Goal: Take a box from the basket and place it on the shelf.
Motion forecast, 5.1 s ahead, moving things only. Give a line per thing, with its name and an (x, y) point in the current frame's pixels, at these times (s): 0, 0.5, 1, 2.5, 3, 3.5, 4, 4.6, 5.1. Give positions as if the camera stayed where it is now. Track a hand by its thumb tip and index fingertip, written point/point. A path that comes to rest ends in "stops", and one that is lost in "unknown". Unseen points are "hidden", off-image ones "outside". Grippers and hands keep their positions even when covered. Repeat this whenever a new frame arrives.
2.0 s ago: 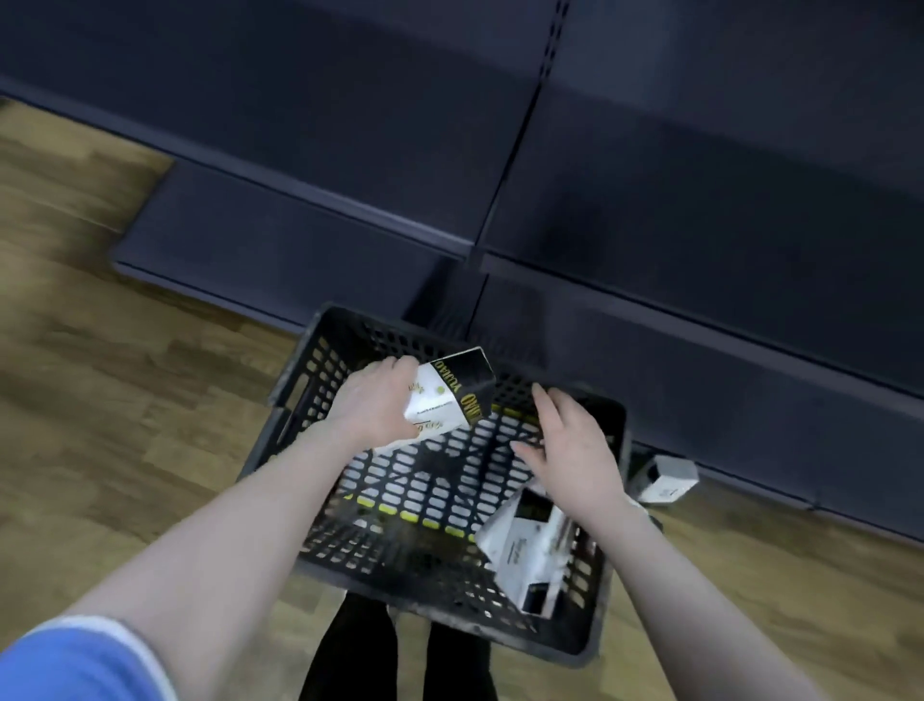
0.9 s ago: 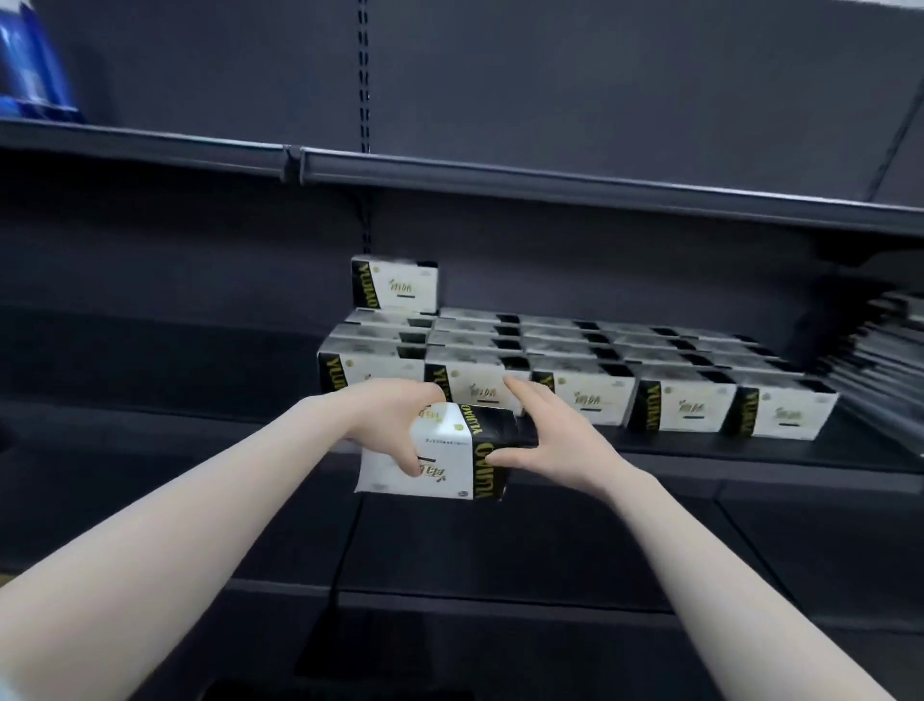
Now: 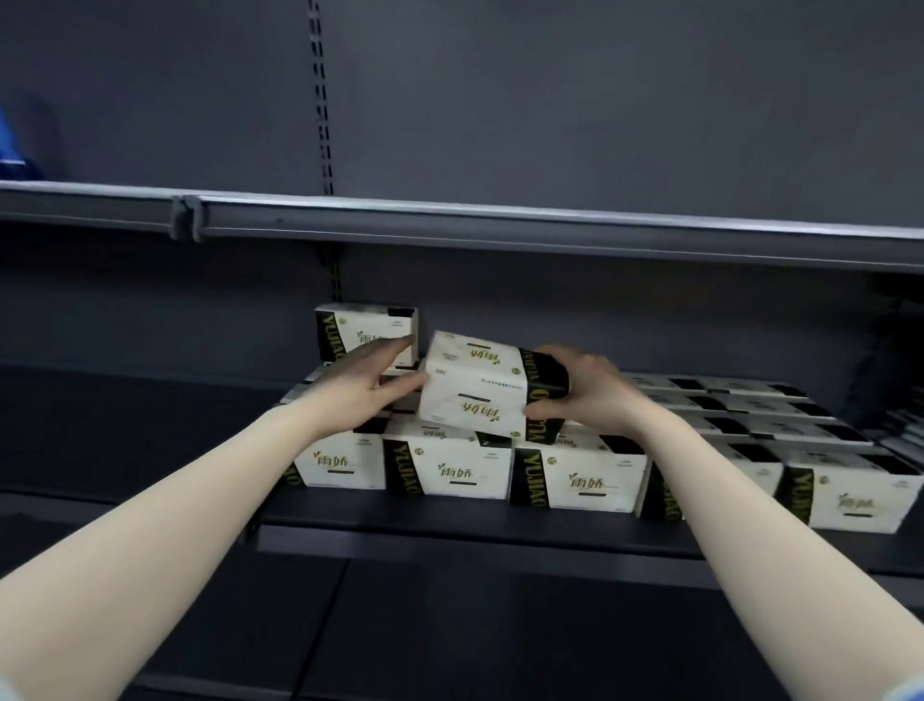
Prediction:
white and black tissue pack: (491, 386) (482, 382) (491, 349) (458, 350) (456, 340) stops
left hand: (425, 375)/(412, 333) (383, 394)/(381, 378) (386, 396)/(381, 375) (384, 393)/(382, 375) (384, 390)/(383, 377) (388, 392)/(370, 374) (359, 484)/(334, 449) outside outside
right hand: (521, 409)/(528, 346) (504, 391)/(523, 339) (519, 360)/(535, 318) (477, 366)/(485, 321) (475, 350)/(479, 311) (471, 354)/(496, 319) (481, 493)/(505, 458) outside outside

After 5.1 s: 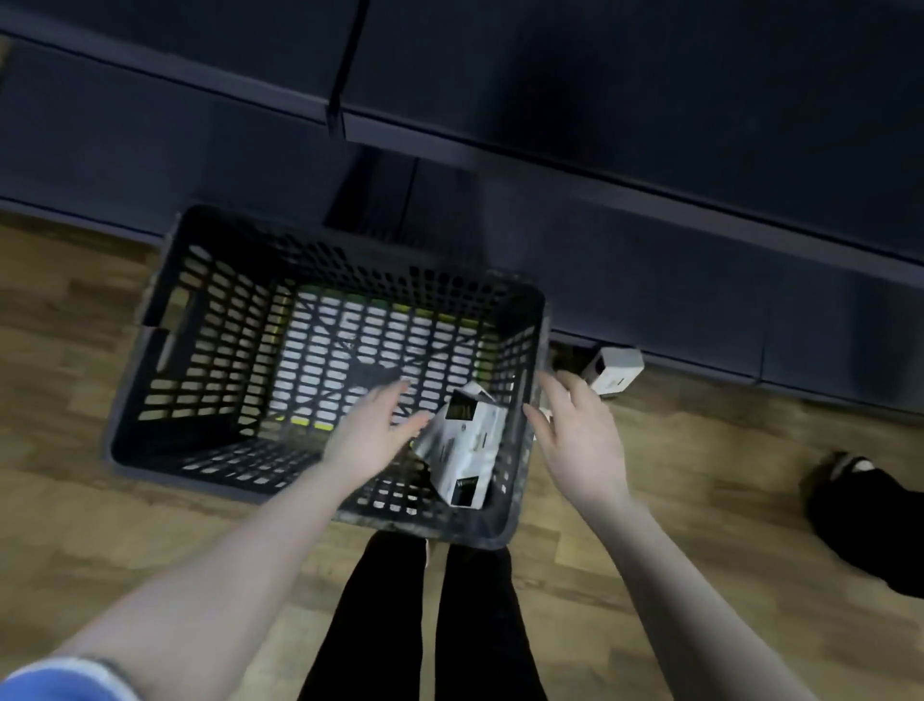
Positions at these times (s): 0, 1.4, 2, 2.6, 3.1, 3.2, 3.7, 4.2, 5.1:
white and black tissue pack: (474, 455) (475, 452) (469, 438) (448, 401) (476, 348) (488, 323) hidden hidden hidden
left hand: (430, 410)/(407, 373) (456, 417)/(450, 439) (469, 419)/(451, 439) (452, 421)/(430, 365) (452, 368)/(470, 292) (463, 340)/(487, 257) unknown
right hand: (530, 407)/(543, 377) (552, 435)/(559, 408) (545, 433)/(551, 400) (528, 437)/(545, 392) (534, 390)/(579, 304) (551, 368)/(611, 263) unknown

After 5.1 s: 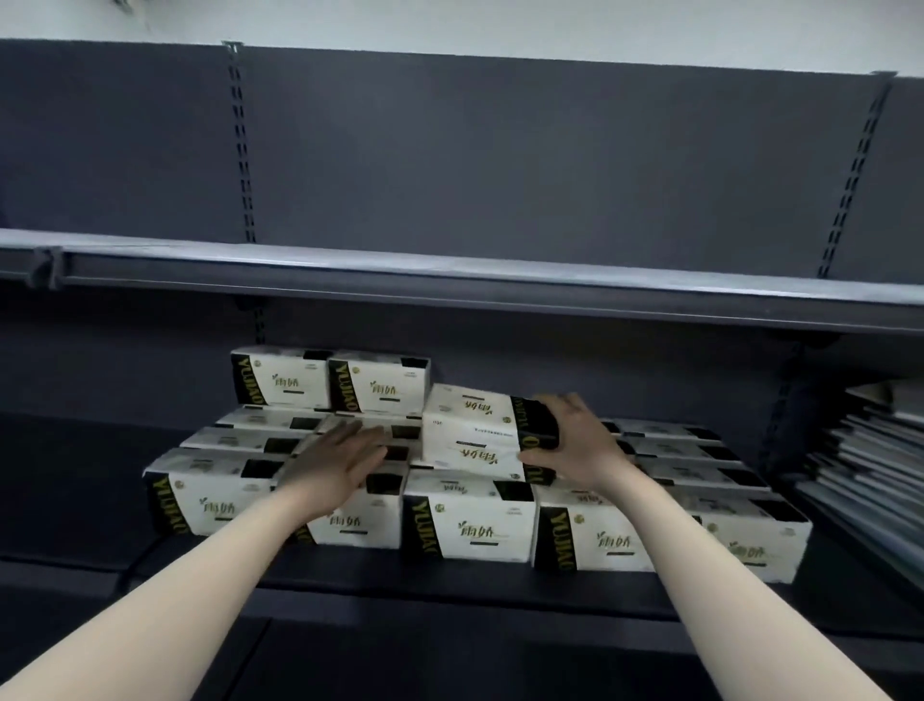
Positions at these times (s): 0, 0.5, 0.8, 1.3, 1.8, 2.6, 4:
white and black tissue pack: (487, 432) (493, 434) (517, 392) (478, 403) (485, 409) (476, 391) hidden
left hand: (385, 448)/(384, 423) (386, 455)/(385, 432) (384, 453)/(386, 429) (388, 453)/(388, 431) (391, 451)/(391, 431) (388, 451)/(391, 430) outside
right hand: (516, 452)/(529, 392) (521, 458)/(530, 412) (517, 386)/(545, 329) (487, 425)/(504, 358) (505, 442)/(494, 376) (489, 415)/(483, 358) outside

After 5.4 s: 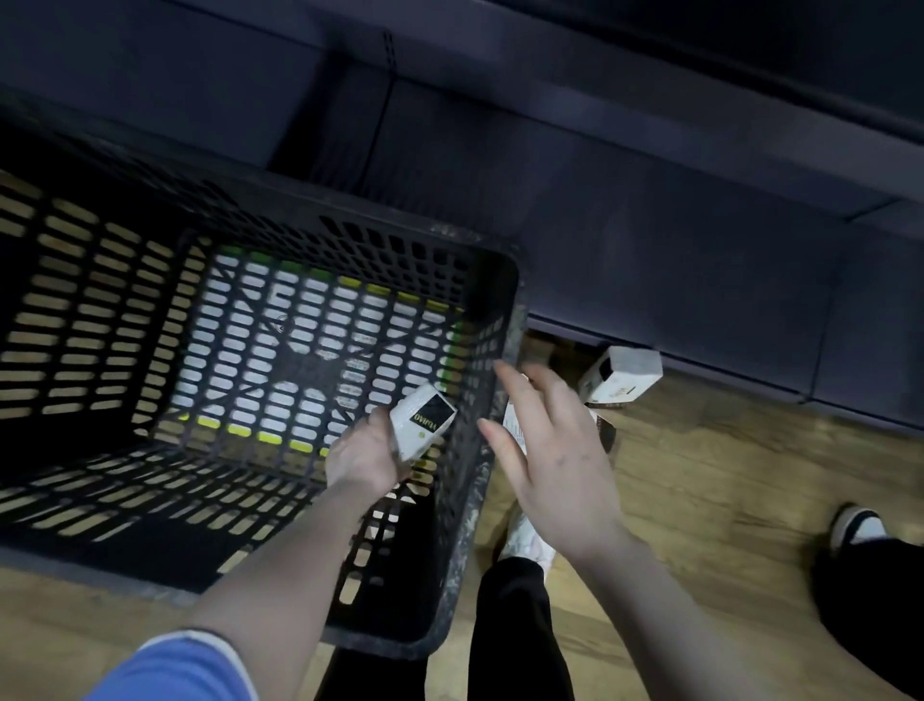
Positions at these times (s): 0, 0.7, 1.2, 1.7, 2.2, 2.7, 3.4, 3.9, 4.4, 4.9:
white and black tissue pack: (407, 429) (267, 382) hidden hidden hidden hidden hidden hidden hidden hidden
left hand: (395, 466)/(383, 434) (262, 423)/(264, 283) unknown
right hand: (490, 411)/(504, 365) (540, 420)/(590, 236) unknown

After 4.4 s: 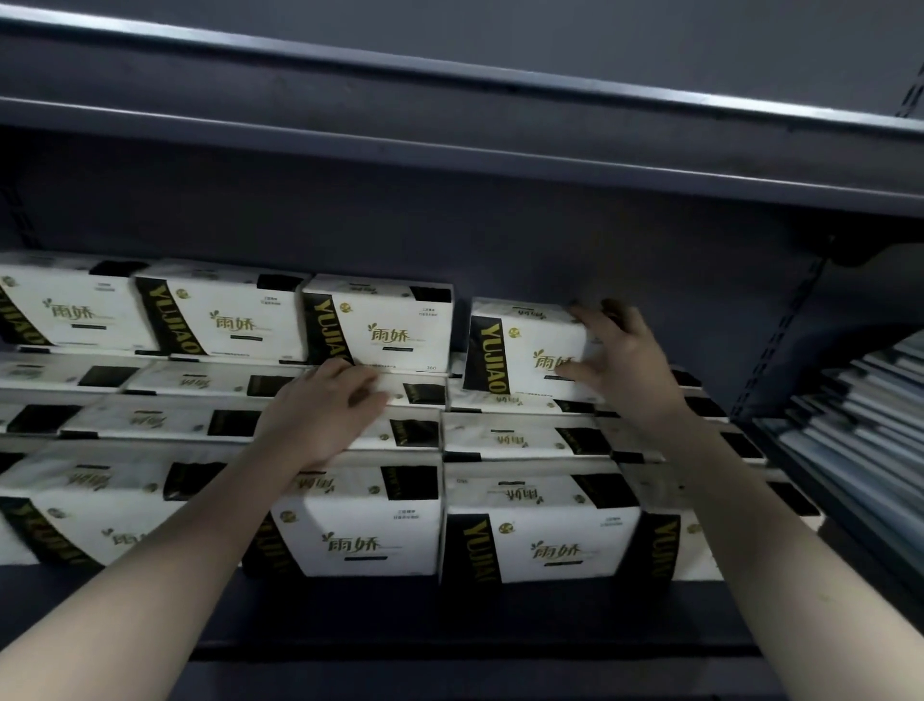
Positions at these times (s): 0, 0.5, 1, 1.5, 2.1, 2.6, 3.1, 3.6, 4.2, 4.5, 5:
white and black tissue pack: (531, 351) (516, 334) (519, 332) (523, 332) (514, 320) stops
left hand: (390, 384)/(380, 360) (391, 383)/(380, 358) (391, 384)/(378, 360) (370, 358)/(359, 344) (360, 502)/(323, 435) outside outside outside outside outside outside
right hand: (555, 376)/(566, 314) (533, 348)/(557, 302) (532, 349)/(559, 296) (514, 354)/(548, 305) (499, 529)/(532, 427) outside outside outside outside outside outside

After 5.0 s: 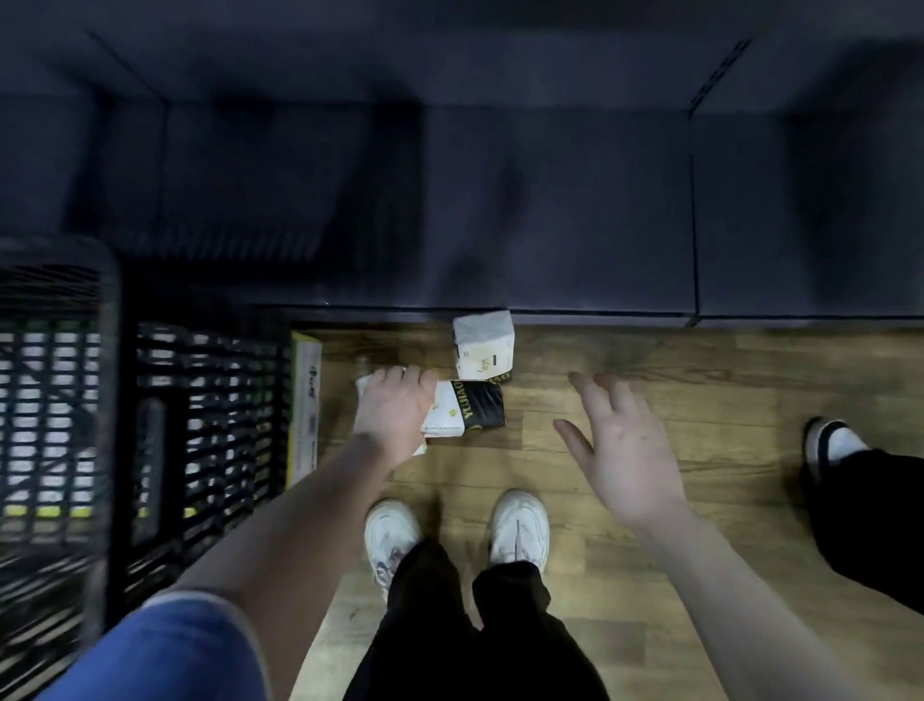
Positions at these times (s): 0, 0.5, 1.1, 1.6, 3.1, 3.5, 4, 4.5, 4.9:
white and black tissue pack: (453, 408) (418, 344) hidden hidden hidden hidden hidden hidden hidden
left hand: (415, 421)/(425, 373) (352, 375)/(347, 262) unknown
right hand: (562, 428)/(579, 384) (619, 416)/(703, 228) unknown

